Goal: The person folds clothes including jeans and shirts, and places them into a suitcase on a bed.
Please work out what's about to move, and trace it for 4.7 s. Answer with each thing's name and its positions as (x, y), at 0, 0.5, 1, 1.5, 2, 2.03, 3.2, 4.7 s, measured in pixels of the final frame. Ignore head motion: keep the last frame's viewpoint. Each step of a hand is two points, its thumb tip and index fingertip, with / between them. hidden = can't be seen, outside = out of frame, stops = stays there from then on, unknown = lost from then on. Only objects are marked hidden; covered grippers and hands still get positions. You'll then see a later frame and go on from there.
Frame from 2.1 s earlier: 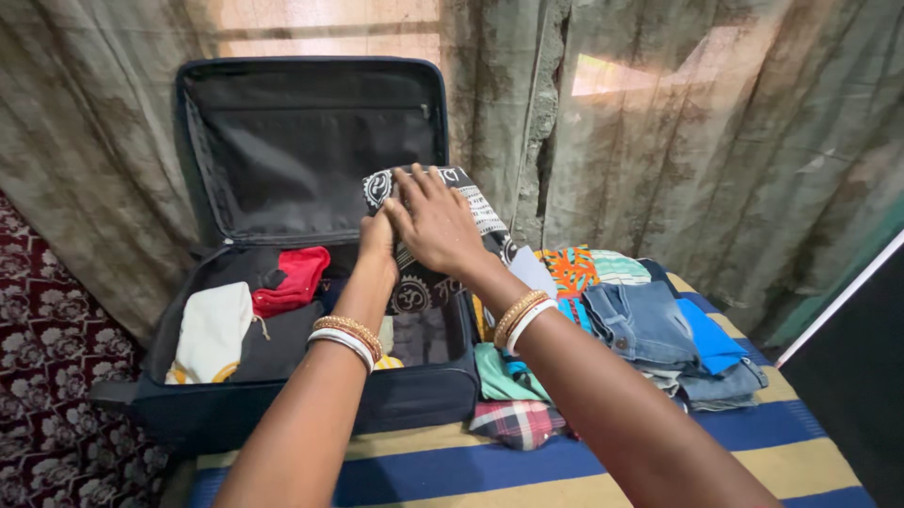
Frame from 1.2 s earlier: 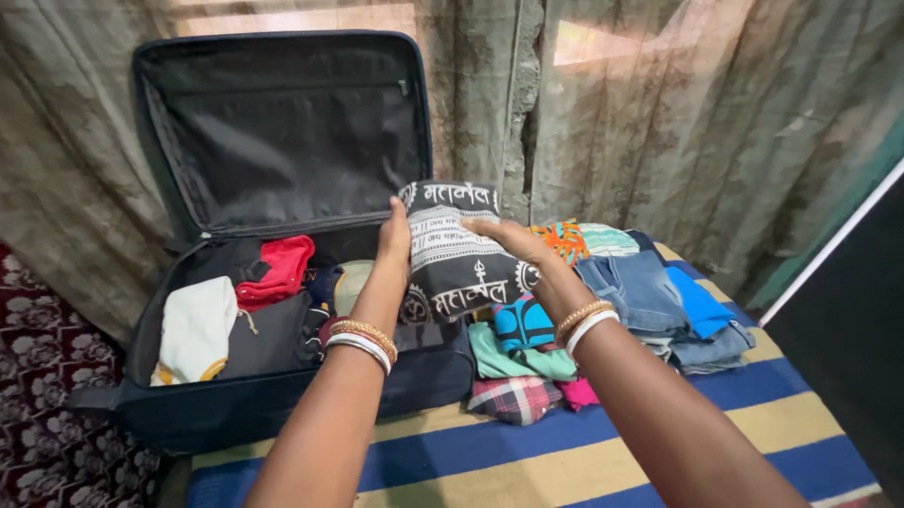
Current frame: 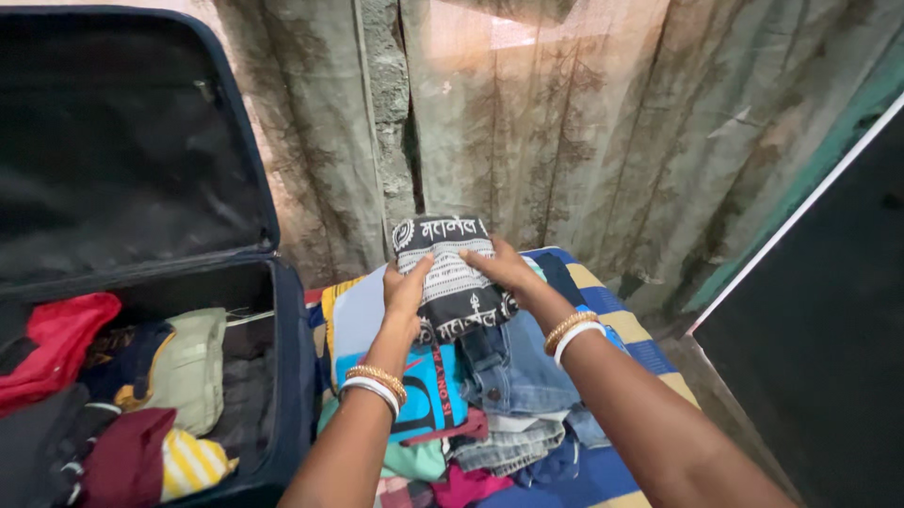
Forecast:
black and white printed garment: (452, 275) (442, 286) (440, 300) (454, 302) stops
left hand: (431, 257)/(424, 250) (433, 277)/(422, 279) (413, 337)/(403, 305) (424, 310)/(405, 286) (439, 321)/(426, 294) (439, 321)/(426, 294) (354, 316)/(331, 286) outside
right hand: (462, 254)/(474, 244) (440, 281)/(445, 251) (436, 305)/(432, 275) (421, 325)/(423, 289) (437, 303)/(442, 272) (437, 304)/(442, 272) (386, 290)/(406, 282) (141, 308)/(167, 312)

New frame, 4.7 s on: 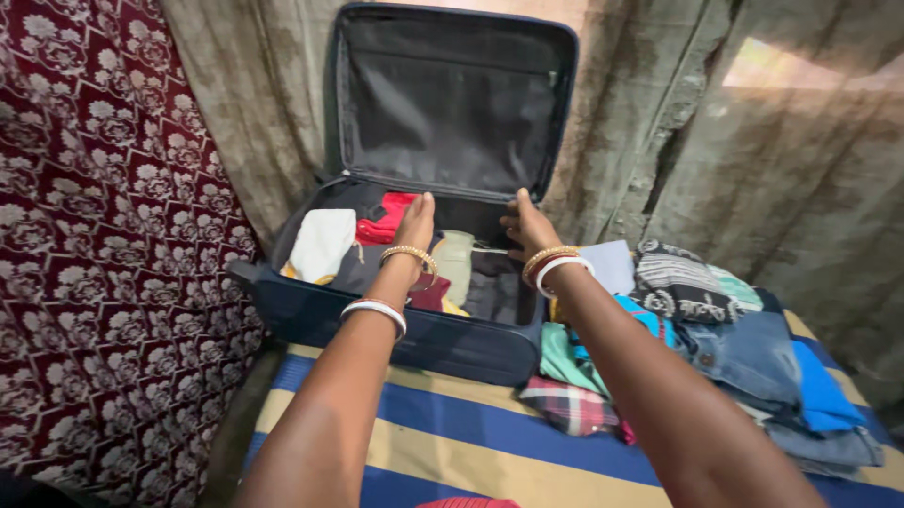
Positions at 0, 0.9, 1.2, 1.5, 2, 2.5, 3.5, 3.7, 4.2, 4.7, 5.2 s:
dark brown pants with white stripes: (493, 282) (493, 282) (493, 282) (493, 282) (487, 256) (490, 250) (440, 193) (435, 194) (494, 219) (610, 271) (686, 286)
left hand: (424, 196)/(423, 196) (437, 201)/(442, 213) (467, 220)/(470, 228) (481, 245)/(482, 249) (481, 286)/(486, 271) (477, 295)/(480, 266) (448, 215)/(456, 213) (436, 200)/(445, 194) (477, 180)/(479, 176) (599, 203)/(597, 199) (631, 174)/(612, 182)
right hand: (522, 191)/(508, 204) (506, 206)/(496, 221) (517, 221)/(506, 235) (504, 248)/(510, 250) (489, 279)/(495, 261) (495, 277)/(496, 275) (493, 149)/(471, 169) (502, 162)/(477, 180) (553, 205)/(542, 224) (666, 223)/(639, 249) (679, 181)/(673, 172)

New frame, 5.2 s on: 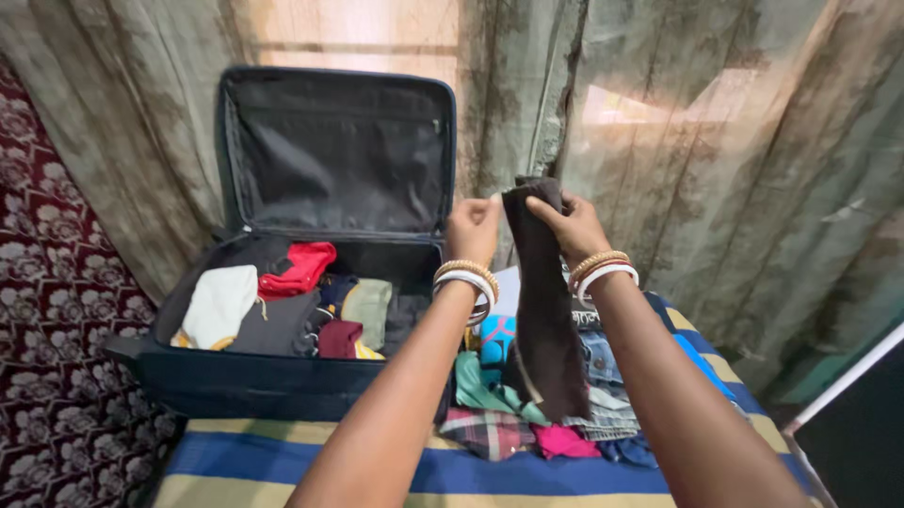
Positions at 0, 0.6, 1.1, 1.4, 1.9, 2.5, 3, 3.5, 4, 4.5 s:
dark brown pants with white stripes: (544, 289) (497, 224) (488, 260) (475, 272) (477, 270) (483, 276) stops
left hand: (498, 200)/(487, 209) (484, 151)/(488, 158) (475, 135)/(479, 150) (464, 171)/(474, 182) (470, 209)/(463, 182) (478, 211)/(464, 204) (470, 211)/(450, 213) (473, 218)/(458, 207) (477, 211)/(451, 197) (480, 209)/(455, 194)
right hand: (533, 201)/(531, 194) (509, 162)/(510, 159) (479, 153)/(476, 168) (474, 190)/(483, 188) (489, 188)/(490, 184) (491, 206)/(497, 195) (500, 199)/(518, 200) (485, 216)/(494, 203) (500, 202)/(516, 191) (503, 203)/(513, 191)

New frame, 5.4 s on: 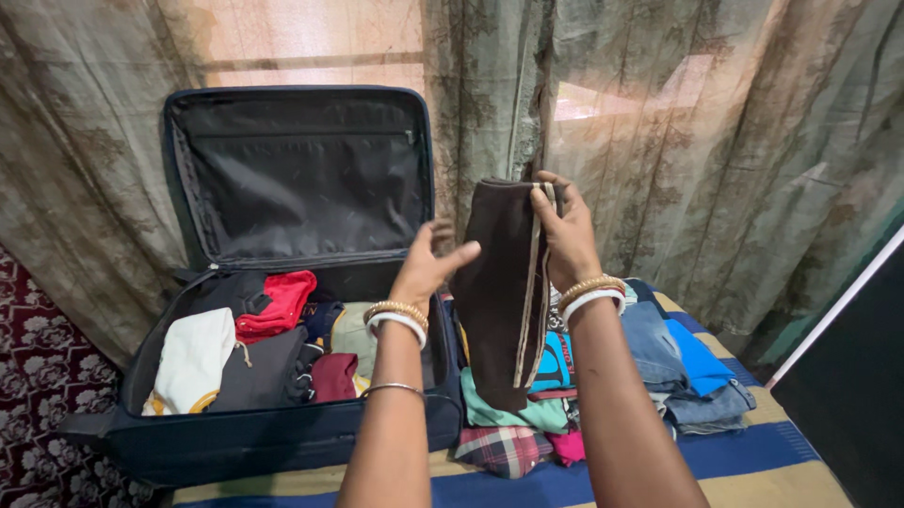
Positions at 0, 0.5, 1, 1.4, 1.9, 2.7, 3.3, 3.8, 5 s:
dark brown pants with white stripes: (501, 289) (487, 285) (496, 280) (481, 296) (481, 295) (484, 293) (499, 294) (495, 298) (510, 283)
left hand: (474, 249)/(452, 224) (469, 228)/(476, 228) (462, 242)/(462, 236) (456, 246)/(437, 210) (453, 234)/(448, 220) (452, 245)/(436, 227) (483, 248)/(468, 238) (477, 242)/(468, 235) (441, 247)/(467, 253)
right hand: (535, 191)/(537, 174) (521, 199)/(534, 187) (523, 220)/(539, 203) (517, 241)/(547, 201) (505, 254)/(518, 203) (495, 251)/(509, 243) (494, 249)/(496, 235) (497, 260)/(500, 258) (529, 237)/(528, 229)

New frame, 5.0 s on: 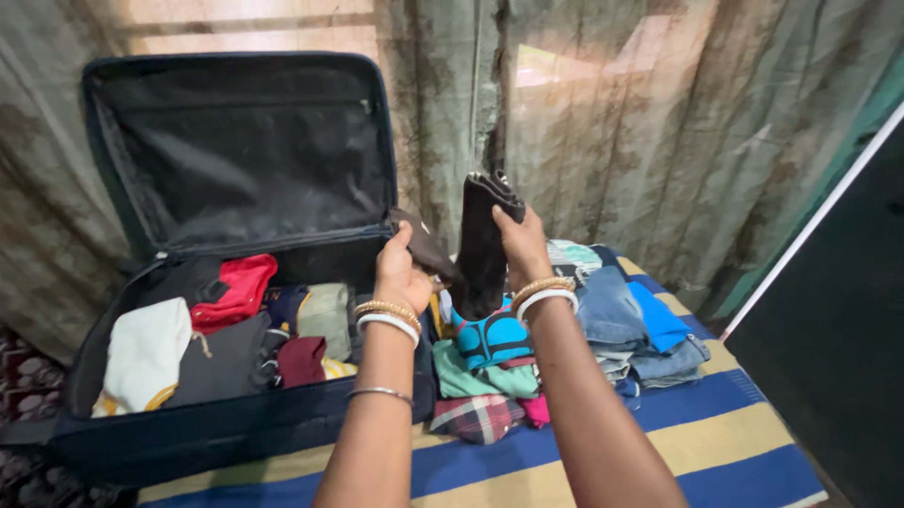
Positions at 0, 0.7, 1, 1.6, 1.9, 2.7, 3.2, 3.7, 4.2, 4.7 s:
dark brown pants with white stripes: (477, 254) (458, 224) (449, 233) (516, 241) (532, 261) (597, 285) (594, 292) stops
left hand: (405, 221)/(433, 226) (441, 196)/(460, 209) (437, 220)/(439, 222) (482, 230)/(485, 224) (488, 252)/(488, 243) (558, 278)/(552, 277) (566, 285)/(554, 257) (574, 283)/(552, 258) (566, 286)/(544, 259) (558, 295)/(532, 260)
right hand: (495, 207)/(493, 199) (449, 243)/(447, 210) (465, 240)/(452, 224) (569, 238)/(542, 249) (580, 241)/(567, 244) (637, 259)/(629, 259) (616, 271)/(624, 258) (581, 294)/(579, 268) (570, 279)/(569, 259) (541, 273)/(536, 254)

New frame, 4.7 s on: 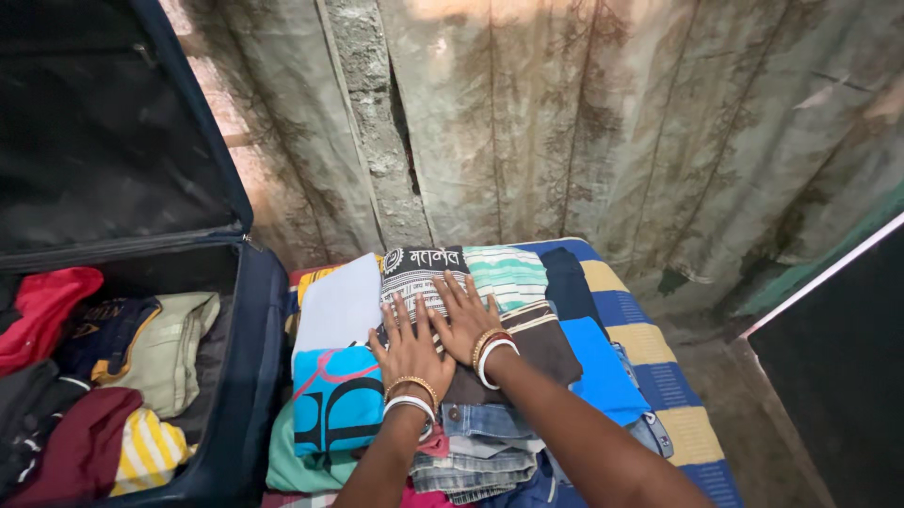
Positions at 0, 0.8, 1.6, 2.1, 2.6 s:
left hand: (450, 348)/(417, 294) (464, 349)/(419, 303) (409, 376)/(407, 360) (308, 371)/(312, 358) (150, 387)/(177, 372)
right hand: (429, 314)/(436, 278) (496, 360)/(511, 317) (409, 393)/(441, 371) (319, 387)/(349, 374) (147, 388)/(216, 365)

